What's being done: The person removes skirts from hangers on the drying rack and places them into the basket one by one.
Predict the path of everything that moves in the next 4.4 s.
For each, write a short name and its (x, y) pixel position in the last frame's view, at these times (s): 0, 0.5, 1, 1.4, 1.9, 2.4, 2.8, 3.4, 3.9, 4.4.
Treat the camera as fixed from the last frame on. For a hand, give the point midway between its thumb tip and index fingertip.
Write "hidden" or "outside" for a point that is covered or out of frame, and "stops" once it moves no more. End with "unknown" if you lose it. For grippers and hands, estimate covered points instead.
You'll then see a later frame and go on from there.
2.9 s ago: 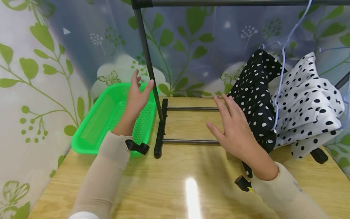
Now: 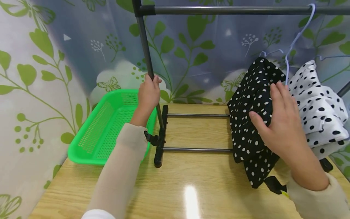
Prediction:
black polka-dot skirt: (252, 109) (252, 109) (252, 109) (252, 109) (252, 109) (255, 118) (254, 118) (251, 117) (245, 116) (240, 117)
lavender wire hanger: (287, 58) (287, 58) (287, 58) (287, 58) (287, 57) (286, 56) (286, 56) (283, 53) (279, 51) (274, 52)
right hand: (258, 98) (274, 93) (277, 90) (273, 91) (271, 93) (268, 98) (268, 97) (268, 97) (268, 99) (264, 104)

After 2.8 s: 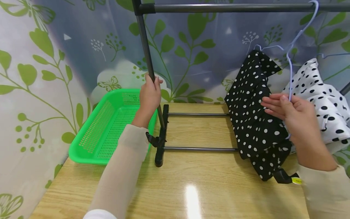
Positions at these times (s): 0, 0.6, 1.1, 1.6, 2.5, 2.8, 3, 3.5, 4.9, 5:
black polka-dot skirt: (254, 117) (251, 115) (245, 114) (240, 115) (232, 121) (229, 123) (229, 124) (227, 126) (214, 130) (215, 130)
lavender wire hanger: (288, 54) (284, 51) (280, 48) (275, 49) (259, 55) (254, 59) (252, 60) (248, 63) (229, 69) (230, 69)
right hand: (269, 96) (269, 96) (269, 98) (266, 102) (256, 112) (253, 116) (253, 117) (250, 120) (236, 122) (236, 123)

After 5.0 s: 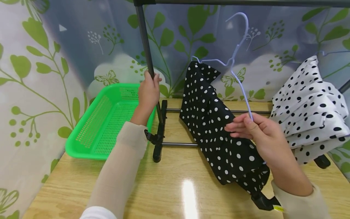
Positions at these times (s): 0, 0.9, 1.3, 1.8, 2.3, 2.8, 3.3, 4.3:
lavender wire hanger: (231, 64) (230, 63) (229, 60) (230, 59) (230, 58) (231, 58) (230, 59) (242, 59)
left hand: (158, 76) (160, 81) (171, 93) (175, 103) (176, 112) (180, 120) (183, 123) (178, 122)
right hand: (236, 119) (237, 119) (236, 118) (237, 117) (237, 117) (238, 117) (237, 118) (244, 116)

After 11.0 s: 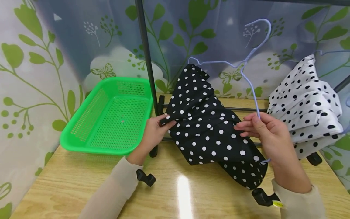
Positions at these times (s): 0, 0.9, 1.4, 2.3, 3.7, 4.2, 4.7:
lavender wire hanger: (242, 65) (239, 66) (232, 68) (242, 68) (244, 66) (248, 68) (242, 74)
left hand: (176, 120) (174, 119) (173, 117) (169, 115) (187, 133) (179, 127) (170, 119)
right hand: (243, 118) (239, 116) (235, 115) (246, 119) (246, 112) (248, 115) (247, 119)

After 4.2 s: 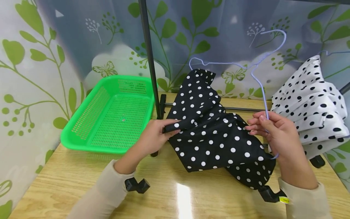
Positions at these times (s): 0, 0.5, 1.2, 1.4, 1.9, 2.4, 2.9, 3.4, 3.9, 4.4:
black polka-dot skirt: (211, 129) (204, 126) (201, 121) (202, 120) (208, 121) (205, 121) (200, 115) (201, 115) (208, 121) (213, 123)
lavender wire hanger: (252, 68) (246, 74) (246, 68) (247, 67) (252, 69) (250, 68) (251, 69) (249, 68) (251, 68) (254, 68)
left hand: (181, 127) (172, 119) (169, 116) (171, 116) (177, 122) (171, 117) (162, 110) (164, 112) (177, 123) (184, 131)
right hand: (252, 116) (250, 120) (244, 111) (250, 112) (254, 110) (251, 112) (253, 113) (253, 113) (254, 110) (255, 109)

